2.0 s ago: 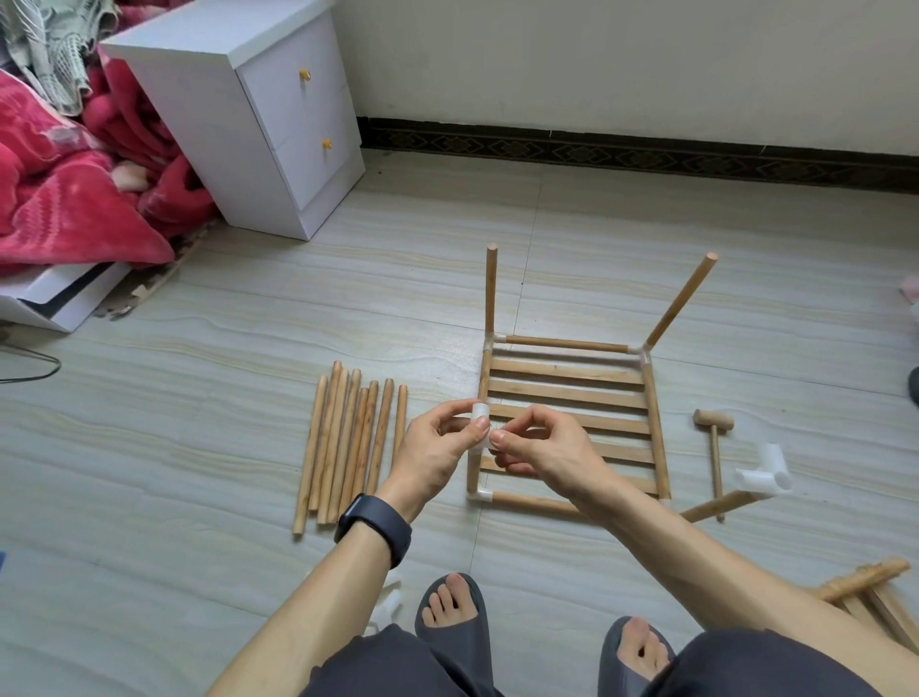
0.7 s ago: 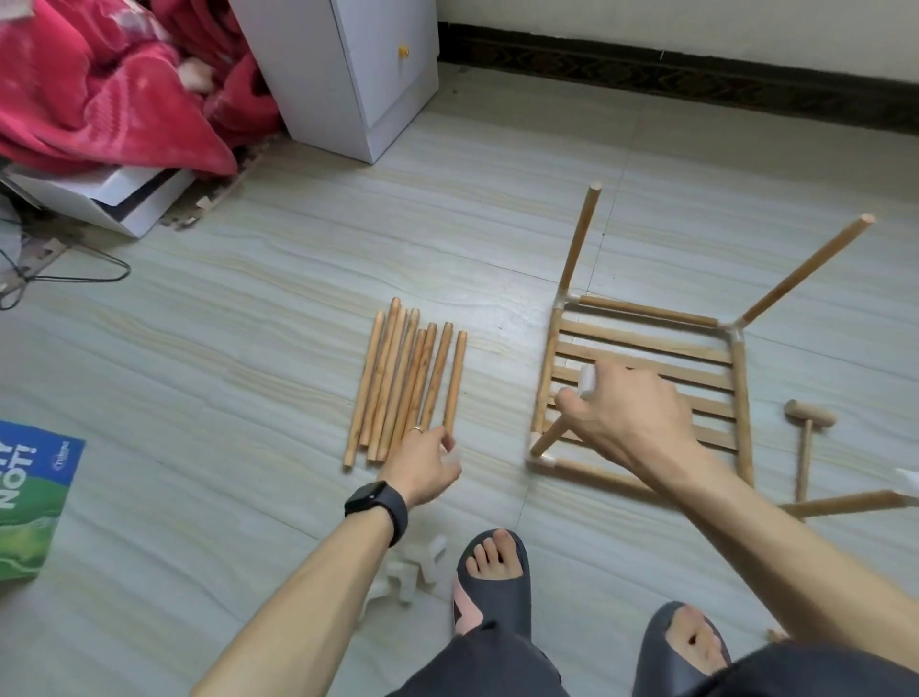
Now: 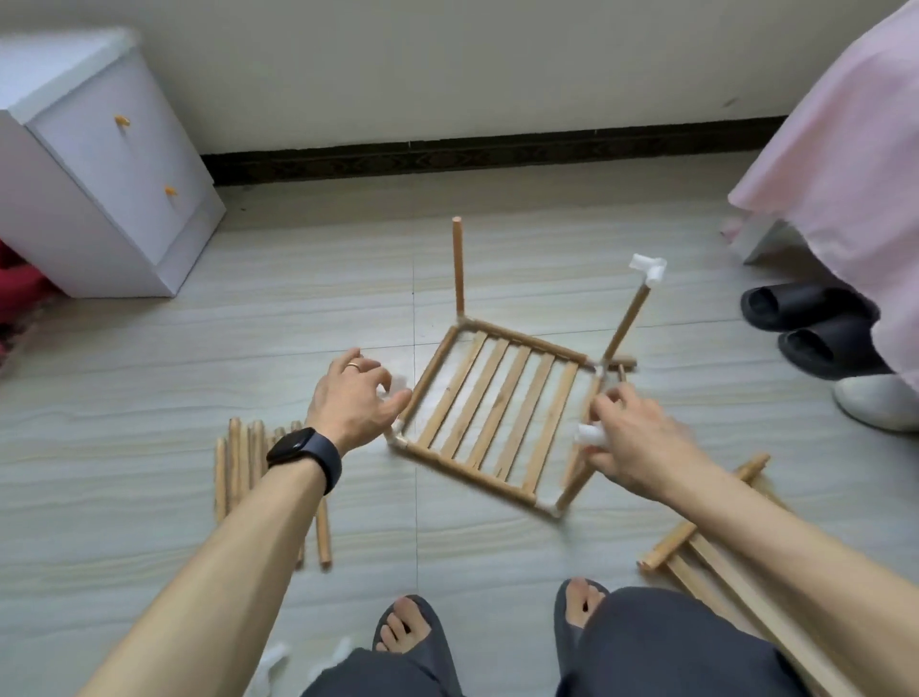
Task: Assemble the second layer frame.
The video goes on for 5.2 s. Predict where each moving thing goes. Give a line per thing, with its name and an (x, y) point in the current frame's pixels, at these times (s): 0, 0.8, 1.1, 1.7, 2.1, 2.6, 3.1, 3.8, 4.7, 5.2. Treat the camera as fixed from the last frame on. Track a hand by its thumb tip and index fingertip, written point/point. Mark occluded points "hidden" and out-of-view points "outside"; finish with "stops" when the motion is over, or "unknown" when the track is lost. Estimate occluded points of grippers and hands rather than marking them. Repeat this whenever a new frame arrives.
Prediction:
slatted wooden rack frame with four posts: (497, 410) (473, 425) (481, 427) (481, 427) (481, 427) (481, 427) (481, 427) (484, 419) (530, 397) (468, 401)
white plastic corner connector: (590, 433) (616, 376) (624, 374) (643, 370) (643, 370) (643, 370) (643, 370) (651, 356) (648, 241) (525, 223)
white plastic corner connector: (388, 389) (392, 444) (440, 417) (388, 480) (403, 479) (407, 473) (414, 475) (439, 455) (640, 413) (607, 367)
left hand: (407, 387)/(391, 397) (411, 430)/(389, 431) (449, 401)/(443, 400) (389, 449)/(394, 445) (405, 463)/(400, 443) (416, 463)/(406, 434) (416, 462)/(405, 438) (435, 450)/(416, 428) (385, 385)/(393, 377) (362, 431)/(352, 406)
right hand: (582, 443)/(593, 419) (624, 375)/(615, 358) (593, 388)/(635, 322) (396, 451)/(391, 454) (414, 450)/(417, 454) (422, 449)/(426, 451) (427, 468)/(434, 466) (431, 479)/(426, 479) (620, 427)/(625, 436) (586, 399)/(602, 404)

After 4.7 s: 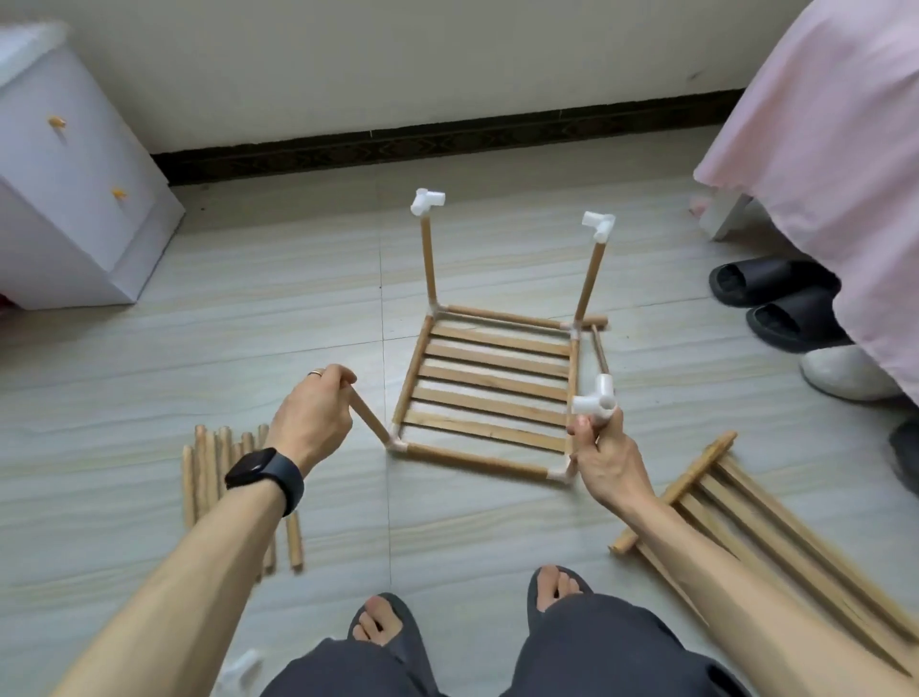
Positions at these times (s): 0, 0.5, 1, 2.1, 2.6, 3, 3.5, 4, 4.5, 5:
slatted wooden rack frame with four posts: (492, 388) (431, 395) stops
white plastic corner connector: (599, 224) (475, 210) stops
white plastic corner connector: (596, 400) (563, 356) (576, 355) stops
white plastic corner connector: hidden hidden (230, 671) (260, 490) (305, 441) (308, 457) (318, 448) (317, 446) (330, 442) (341, 429)
left hand: (339, 385)/(349, 377) (313, 434)/(303, 410) (260, 682)/(230, 664) (246, 499)/(262, 487) (291, 432)/(292, 410) (312, 413)/(286, 384) (291, 422)/(305, 427) (328, 446)/(310, 422) (334, 442)/(322, 426) (327, 428)/(346, 432)
right hand: (579, 415)/(585, 423) (546, 388)/(564, 392) (306, 515)/(288, 452) (329, 474)/(309, 445) (319, 448)/(324, 444) (310, 444)/(312, 440) (321, 429)/(328, 442) (331, 443)/(348, 458) (346, 445)/(358, 469) (516, 352)/(531, 325)

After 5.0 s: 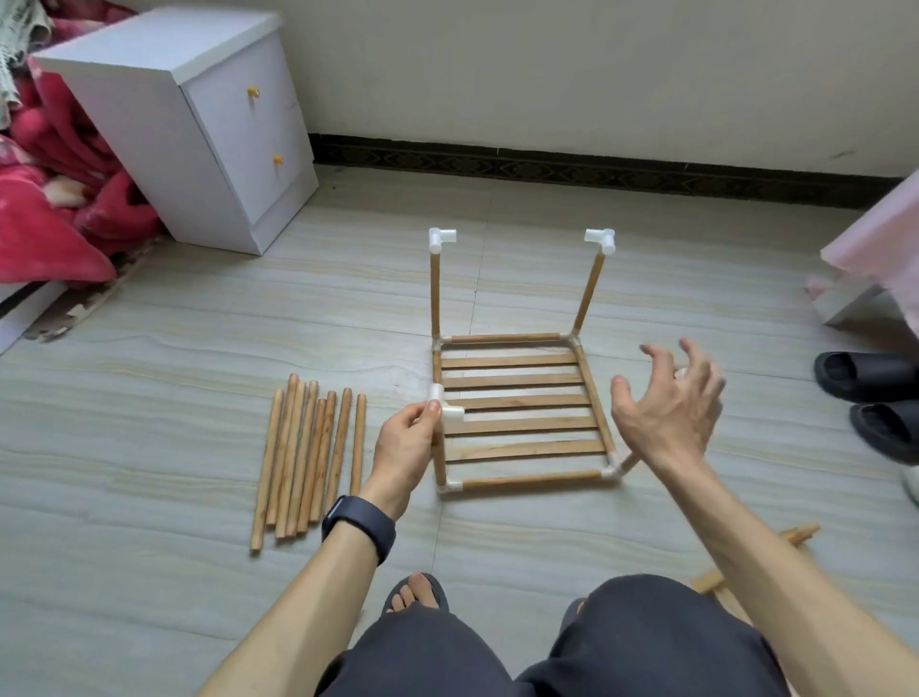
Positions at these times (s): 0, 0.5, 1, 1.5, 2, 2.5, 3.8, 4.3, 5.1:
slatted wooden rack frame with four posts: (517, 407) (527, 395) (525, 394) (525, 394) (525, 394) (525, 394) (527, 389) (526, 389) (540, 404)
white plastic corner connector: (602, 239) (624, 236) (620, 236) (620, 236) (620, 236) (620, 236) (626, 237) (628, 236) (643, 251)
white plastic corner connector: (675, 392) (673, 386) (676, 384) (676, 384) (676, 384) (676, 384) (679, 396) (680, 406) (671, 417)
white plastic corner connector: (445, 407) (442, 375) (436, 379) (436, 379) (436, 379) (436, 379) (446, 386) (444, 392) (441, 377)
long wooden dowel: (267, 470) (267, 470) (267, 470) (267, 470) (268, 457) (446, 331) (590, 401) (575, 395) (556, 392)
left hand: (433, 403)/(446, 411) (432, 370)/(446, 384) (413, 371)/(423, 378) (298, 499)/(271, 490) (272, 510)/(259, 521) (369, 374)/(370, 359) (430, 352)/(437, 369) (429, 359)/(438, 376) (609, 375)/(603, 336)
right hand: (620, 380)/(640, 359) (648, 396)/(647, 394) (617, 405)/(640, 368) (396, 412)/(401, 375) (404, 429)/(418, 403) (440, 318)/(447, 337) (581, 388)/(569, 394) (564, 376)/(560, 394) (733, 392)/(726, 407)

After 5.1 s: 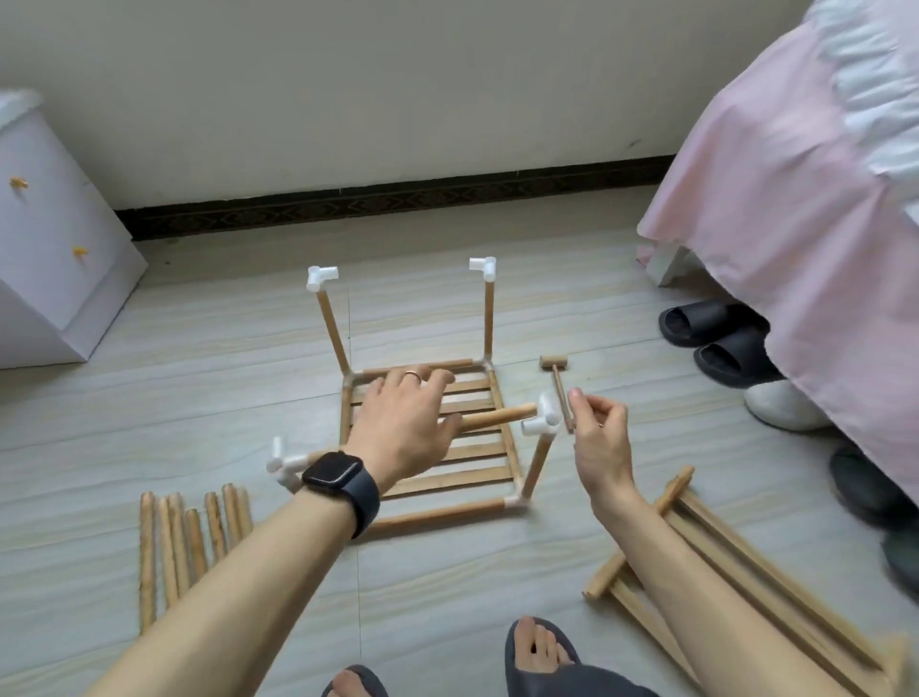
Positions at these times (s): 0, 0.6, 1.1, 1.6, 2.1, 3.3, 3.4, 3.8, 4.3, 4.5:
slatted wooden rack frame with four posts: (431, 438) (431, 423) (427, 426) (427, 425) (428, 427) (416, 425) stops
white plastic corner connector: (544, 417) (551, 434) (548, 429) (540, 420) (539, 425) (531, 410) (528, 419) (530, 410) (535, 422) (533, 409)
white plastic corner connector: (284, 464) (288, 471) (288, 461) (283, 458) (284, 456) (296, 438) (292, 438) (293, 448) (274, 438) (276, 437)
long wooden dowel: (424, 433) (421, 453) (420, 447) (416, 441) (413, 444) (414, 431) (408, 434) stops
left hand: (463, 404)/(451, 366) (538, 438)/(503, 437) (536, 437)/(502, 429) (541, 427)/(513, 419) (535, 431)/(511, 425) (290, 402)/(295, 444) (287, 400)/(292, 441) (284, 407)/(296, 440) (285, 427)/(294, 432) (288, 420)/(292, 428)
right hand: (575, 387)/(577, 400) (557, 399)/(544, 449) (554, 393)/(539, 448) (549, 388)/(531, 441) (545, 391)/(526, 445) (518, 409)/(520, 429) (516, 413)/(518, 432) (517, 402)/(514, 425) (512, 425)/(515, 434) (508, 406)/(514, 422)

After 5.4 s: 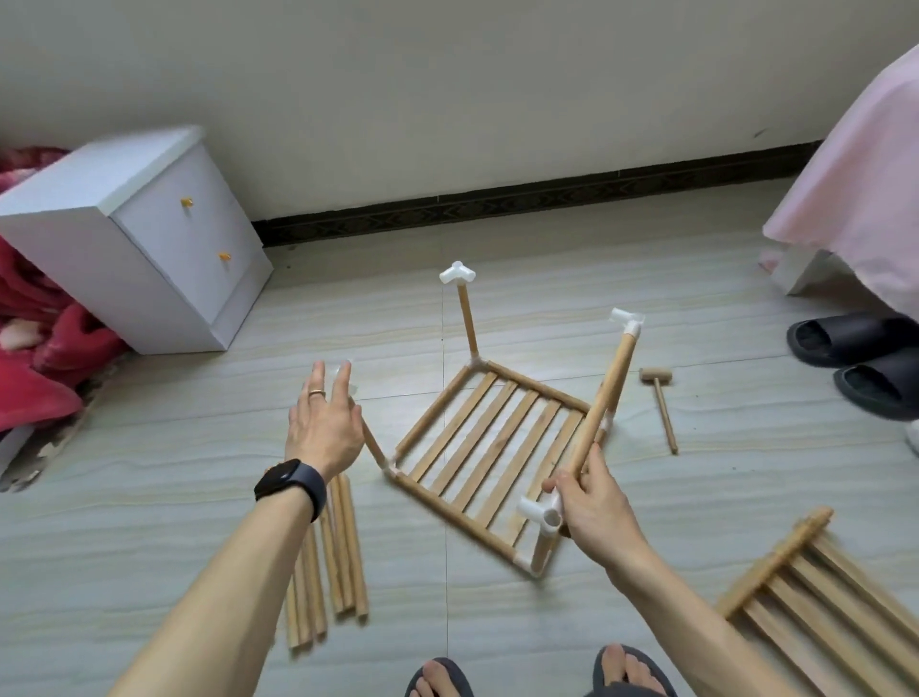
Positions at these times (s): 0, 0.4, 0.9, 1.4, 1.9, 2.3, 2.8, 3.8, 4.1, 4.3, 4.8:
slatted wooden rack frame with four posts: (497, 457) (524, 452) (500, 446) (500, 441) (512, 433) (502, 451) stops
white plastic corner connector: (457, 273) (444, 286) (353, 345) (361, 364) (381, 374) (413, 476) (419, 495) (399, 477) stops
white plastic corner connector: (627, 319) (624, 290) (492, 259) (478, 260) (473, 261) (390, 306) stops
white plastic corner connector: (543, 512) (628, 477) (634, 397) (639, 322) (639, 305) (565, 275) stops
long wooden dowel: (596, 410) (639, 373) (565, 299) (559, 288) (554, 278) (476, 286) stops
long wooden dowel: (269, 538) (269, 538) (269, 538) (269, 538) (269, 538) (269, 538) (269, 538) (269, 538) (269, 538) (258, 542) (249, 494)
left hand: (355, 405)/(345, 365) (395, 429)/(392, 414) (465, 486)/(460, 456) (447, 401)/(449, 387) (384, 362)/(383, 380) (410, 445)/(421, 485) (407, 456)/(414, 496) (310, 542)/(287, 554) (263, 612)/(246, 606) (260, 620)/(247, 619) (252, 566)/(255, 561)
right hand: (562, 462)/(559, 448) (624, 437)/(651, 414) (624, 349)/(622, 341) (532, 419)/(548, 396) (546, 480)/(537, 465) (615, 424)/(620, 440) (628, 426)/(622, 453) (393, 490)/(406, 441) (377, 511)/(386, 495) (367, 510)/(384, 496) (336, 521)/(361, 490)

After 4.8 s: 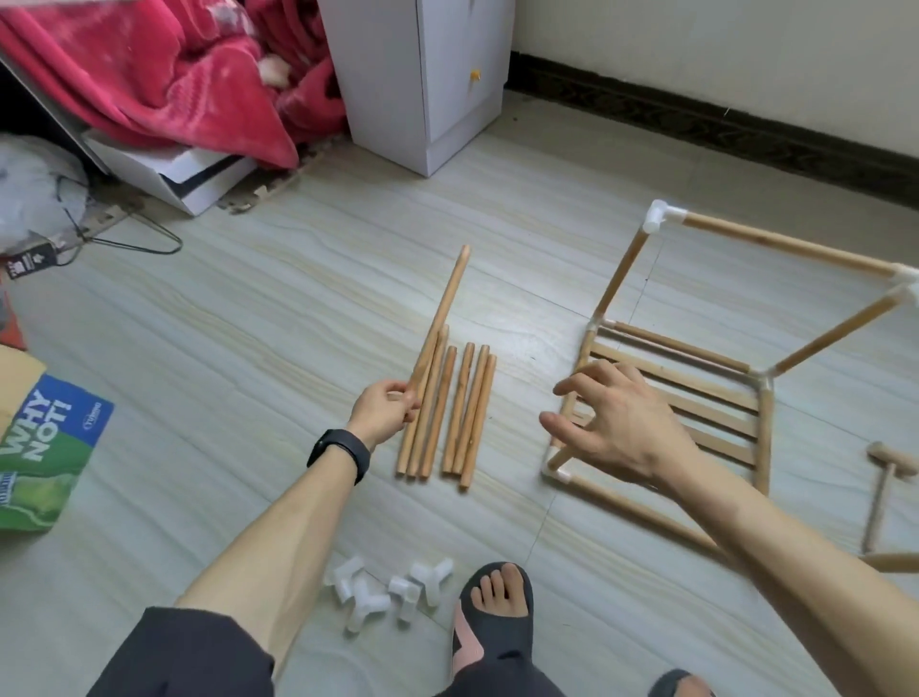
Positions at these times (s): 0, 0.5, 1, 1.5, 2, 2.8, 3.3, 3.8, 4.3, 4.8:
slatted wooden rack frame with four posts: (668, 428) (668, 428) (668, 428) (670, 428) (663, 422) (663, 426) (662, 414) (661, 415) (659, 411) (656, 409)
white plastic corner connector: (627, 412) (627, 412) (646, 427) (634, 429) (630, 430) (652, 414) (630, 410) (626, 406) (613, 385) (612, 382)
white plastic corner connector: (661, 216) (661, 216) (661, 216) (661, 216) (653, 214) (666, 216) (669, 217) (672, 215) (678, 207) (671, 205)
white plastic corner connector: (908, 282) (908, 282) (908, 282) (918, 284) (911, 274) (882, 270) (878, 270) (880, 270) (883, 275) (877, 271)
long wooden dowel: (790, 244) (790, 244) (790, 244) (776, 241) (763, 235) (751, 233) stops
long wooden dowel: (435, 331) (810, 406) (868, 535) (794, 510) (761, 492) (743, 477) (718, 464) (718, 457) (693, 437) (684, 430)
left hand: (410, 393)/(409, 389) (650, 363)/(659, 345) (640, 372)/(637, 401) (626, 377)/(624, 408) (625, 379)/(620, 409) (916, 521)/(892, 461) (906, 542)/(860, 515) (916, 536)/(843, 502) (872, 512)/(809, 478) (867, 504)/(813, 477)
right hand: (543, 413)/(555, 393) (839, 384)/(801, 408) (869, 519)/(849, 520) (807, 496)/(790, 501) (773, 478)/(756, 492) outside outside outside/(910, 536) outside/(892, 529) outside/(867, 514)

